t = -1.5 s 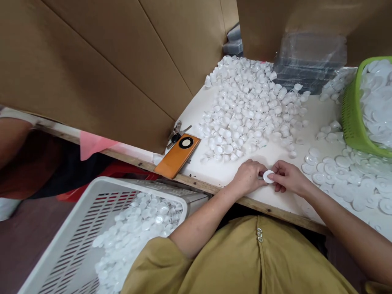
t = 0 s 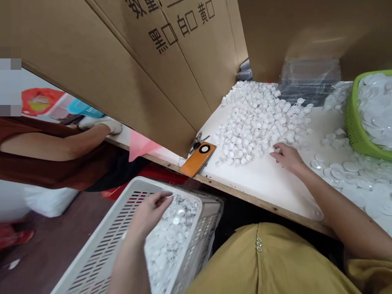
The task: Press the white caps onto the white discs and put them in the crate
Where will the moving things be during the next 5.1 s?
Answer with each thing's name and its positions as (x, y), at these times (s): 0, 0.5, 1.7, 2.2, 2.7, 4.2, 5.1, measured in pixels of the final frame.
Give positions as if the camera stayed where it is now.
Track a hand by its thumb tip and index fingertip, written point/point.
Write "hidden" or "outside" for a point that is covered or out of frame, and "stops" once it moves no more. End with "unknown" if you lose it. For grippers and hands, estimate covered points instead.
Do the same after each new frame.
small white cap: (276, 150) (277, 164) (279, 160) (279, 157) stops
left hand: (175, 197)/(173, 196) (281, 168)/(278, 161) (285, 165)/(281, 159) (282, 159)/(281, 156) (277, 151)/(279, 157) (281, 160)/(280, 159) (277, 150)/(275, 158)
right hand: (272, 154)/(272, 150) (276, 169)/(275, 170) (281, 156)/(283, 161) (282, 154)/(285, 158) (281, 154)/(284, 158) (283, 161)/(285, 162) (282, 156)/(282, 158)

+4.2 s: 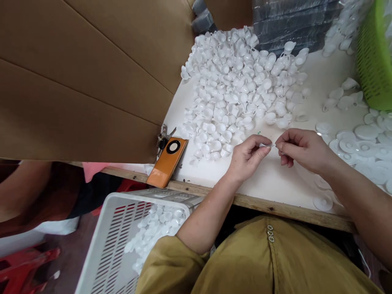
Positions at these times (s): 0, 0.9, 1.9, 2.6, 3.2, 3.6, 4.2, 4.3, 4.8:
left hand: (272, 149)/(270, 145) (263, 136)/(263, 145) (271, 144)/(265, 150) (272, 151)/(271, 153) (274, 154)/(271, 159) (275, 153)/(272, 157) (266, 144)/(263, 149) (268, 146)/(265, 150) (268, 149)/(266, 153)
right hand: (275, 148)/(278, 149) (272, 142)/(273, 144) (275, 143)/(275, 143) (275, 140)/(275, 139) (275, 144)/(277, 146) (277, 144)/(277, 146) (279, 135)/(281, 136) (277, 138)/(276, 139) (276, 143)/(278, 149)

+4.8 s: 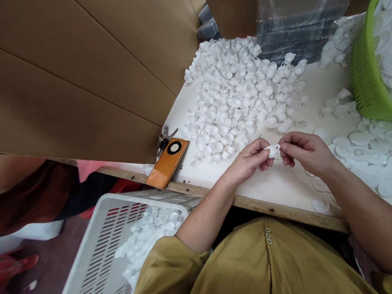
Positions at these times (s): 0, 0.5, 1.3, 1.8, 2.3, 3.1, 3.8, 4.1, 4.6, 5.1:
small white cap: (273, 150) (267, 149) (265, 148) (259, 142) (264, 146) (269, 147) (268, 148) (270, 149) stops
left hand: (271, 151)/(267, 156) (265, 145)/(263, 151) (270, 154)/(263, 152) (267, 146)/(256, 144) (276, 154)/(259, 142) (276, 155)/(266, 144) (274, 154)/(270, 145) (276, 156)/(271, 147) stops
right hand: (277, 146)/(279, 151) (282, 149)/(274, 151) (279, 160)/(274, 163) (281, 146)/(284, 148) (280, 154)/(266, 145) (279, 149)/(276, 147) (280, 147)/(279, 148) (279, 148)/(277, 151) (278, 150)/(281, 154) (278, 148)/(277, 153)

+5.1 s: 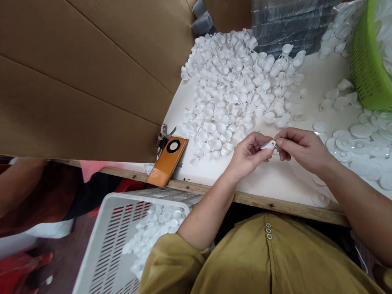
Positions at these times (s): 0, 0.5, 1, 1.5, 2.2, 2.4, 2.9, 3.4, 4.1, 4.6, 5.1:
small white cap: (269, 145) (269, 146) (265, 142) (266, 141) (304, 125) (302, 124) (299, 127) (273, 159) (265, 155) (259, 150) (270, 160)
left hand: (276, 153)/(270, 145) (275, 152)/(270, 145) (266, 141)/(267, 143) (269, 143)/(266, 145) (268, 173)/(276, 162) (225, 190)/(230, 183) (281, 151)/(272, 131) (203, 184)/(209, 177) (268, 161)/(268, 149) (266, 156)/(261, 152) (270, 163)/(271, 158)
right hand: (275, 143)/(275, 148) (274, 143)/(275, 147) (273, 147)/(266, 142) (275, 144)/(274, 143) (303, 117)/(304, 121) (304, 118)/(303, 122) (301, 119)/(301, 122) (275, 153)/(279, 156) (306, 146)/(306, 147) (293, 157)/(288, 158) (285, 153)/(290, 152)

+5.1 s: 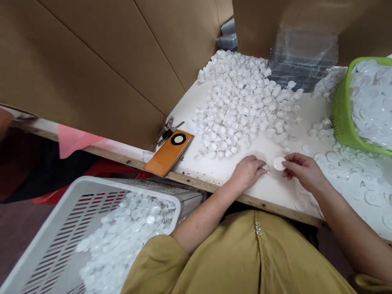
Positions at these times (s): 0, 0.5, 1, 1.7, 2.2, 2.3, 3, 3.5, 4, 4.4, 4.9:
white plastic disc: (279, 163) (265, 168) (265, 170) (264, 167) hidden hidden hidden hidden hidden hidden hidden
white plastic disc: hidden hidden hidden hidden hidden hidden (302, 153) (299, 153) (304, 153) (265, 169) (264, 168)
left hand: (265, 170)/(266, 166) (262, 171)/(261, 167) (263, 170)/(260, 169) (265, 174)/(265, 166) (134, 230)/(135, 224) (155, 212)/(152, 211) (265, 175)/(267, 168) (262, 173)/(266, 167) (263, 174)/(265, 168) (268, 173)/(263, 171) (267, 172)/(263, 166)
right hand: (281, 163)/(284, 163) (263, 167)/(267, 167) (260, 166)/(266, 167) (260, 168)/(266, 166) (293, 152)/(293, 149) (280, 157)/(280, 155) (304, 157)/(299, 151) (303, 154)/(303, 152) (300, 152)/(301, 148) (261, 167)/(268, 167) (262, 167)/(269, 167)

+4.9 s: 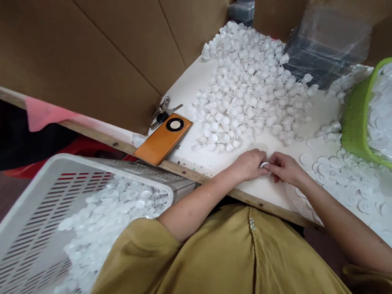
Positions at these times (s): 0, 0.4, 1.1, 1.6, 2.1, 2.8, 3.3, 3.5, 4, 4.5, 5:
white plastic disc: hidden hidden (295, 160) (291, 160) (271, 169) (265, 166) (235, 183) hidden hidden hidden hidden
small white cap: hidden hidden hidden (264, 153) (263, 167) (262, 166) (233, 181) hidden hidden hidden hidden
white plastic disc: hidden hidden hidden hidden hidden hidden hidden (318, 161) (302, 164) (271, 170) (261, 170)
small white cap: hidden hidden hidden hidden hidden hidden hidden hidden (239, 136) (261, 167) (257, 169)
left hand: (268, 171)/(264, 164) (263, 175)/(261, 171) (180, 170)/(180, 167) (262, 157)/(264, 150) (266, 171)/(263, 166) (267, 173)/(261, 166) (230, 188)/(234, 184) (150, 206)/(154, 196) (238, 149)/(239, 146) (262, 173)/(264, 166) (265, 173)/(259, 167)
right hand: (264, 165)/(271, 166) (268, 166)/(272, 167) (296, 162)/(300, 160) (290, 161)/(291, 158) (271, 167)/(274, 168) (262, 167)/(270, 164) (295, 161)/(296, 161) (318, 161)/(323, 160) (300, 164)/(299, 160) (269, 169)/(273, 169) (260, 171)/(266, 166)

